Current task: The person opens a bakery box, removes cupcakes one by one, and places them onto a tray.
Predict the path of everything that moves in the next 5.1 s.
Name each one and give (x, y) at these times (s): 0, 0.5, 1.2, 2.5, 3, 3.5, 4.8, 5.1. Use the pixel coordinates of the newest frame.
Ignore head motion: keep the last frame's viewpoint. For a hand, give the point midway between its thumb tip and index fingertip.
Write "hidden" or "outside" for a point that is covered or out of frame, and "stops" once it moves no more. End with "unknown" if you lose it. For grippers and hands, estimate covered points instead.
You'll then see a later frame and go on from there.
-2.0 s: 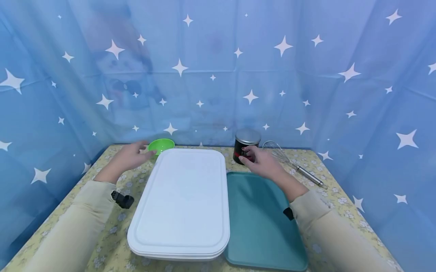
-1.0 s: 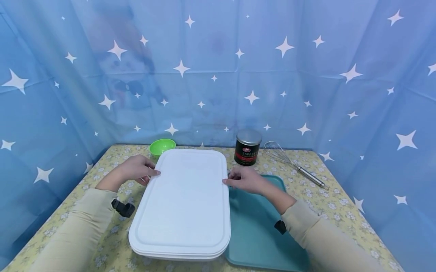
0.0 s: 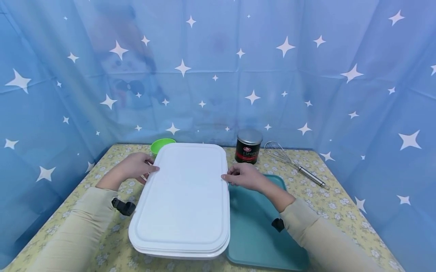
white plastic box lid: (185, 190) (180, 188) (157, 180) (113, 184) (104, 191) (102, 203) (97, 205) (97, 205)
left hand: (163, 168) (157, 164) (135, 156) (90, 161) unknown
right hand: (230, 179) (225, 175) (205, 169) (165, 171) (158, 176) (167, 168) (191, 194) (193, 211)

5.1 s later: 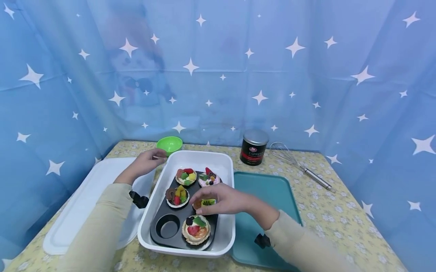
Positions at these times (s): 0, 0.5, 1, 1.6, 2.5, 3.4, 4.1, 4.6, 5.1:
cream cupcake with strawberry and blackberry: (196, 230) (196, 229) (204, 228) (205, 229) (202, 225) (233, 178) (249, 168) (247, 174) (247, 174)
right hand: (200, 209) (198, 227) (205, 229) (206, 229) (205, 225) (237, 179) (252, 166) (251, 171) (251, 171)

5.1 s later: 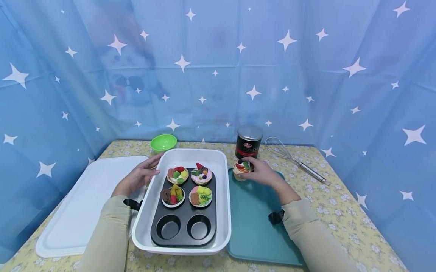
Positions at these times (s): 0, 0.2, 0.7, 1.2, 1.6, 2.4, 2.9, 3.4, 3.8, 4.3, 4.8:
right hand: (245, 167) (245, 167) (246, 167) (246, 162) (243, 155) (191, 166) (178, 169) (181, 176) (179, 177) (177, 173) (178, 172)

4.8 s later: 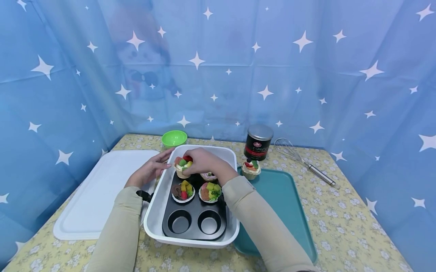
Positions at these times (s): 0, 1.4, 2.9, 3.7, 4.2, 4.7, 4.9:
cupcake with red, green and yellow fruit: (184, 165) (191, 157) (232, 151) (263, 154) (274, 160) (276, 167) (277, 167)
right hand: (189, 168) (195, 160) (233, 151) (266, 155) (278, 160) (280, 167) (280, 167)

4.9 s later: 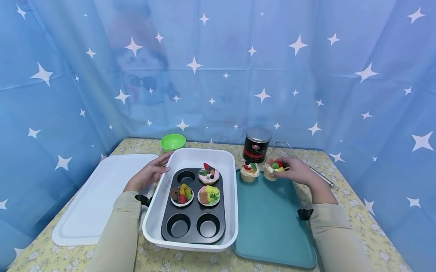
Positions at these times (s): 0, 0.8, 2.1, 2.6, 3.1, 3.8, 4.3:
right hand: (278, 169) (276, 173) (275, 172) (274, 167) (275, 165) (275, 161) (271, 157)

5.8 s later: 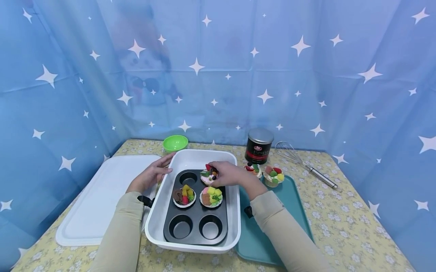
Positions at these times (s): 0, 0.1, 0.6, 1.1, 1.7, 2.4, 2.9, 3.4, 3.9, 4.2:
pink frosted cupcake with berries: (211, 176) (210, 176) (210, 175) (210, 175) (210, 173) (211, 168) (219, 165) (229, 163) (240, 165) (248, 171)
right hand: (213, 175) (213, 176) (212, 177) (212, 175) (211, 173) (213, 169) (220, 164) (230, 163) (242, 164) (250, 169)

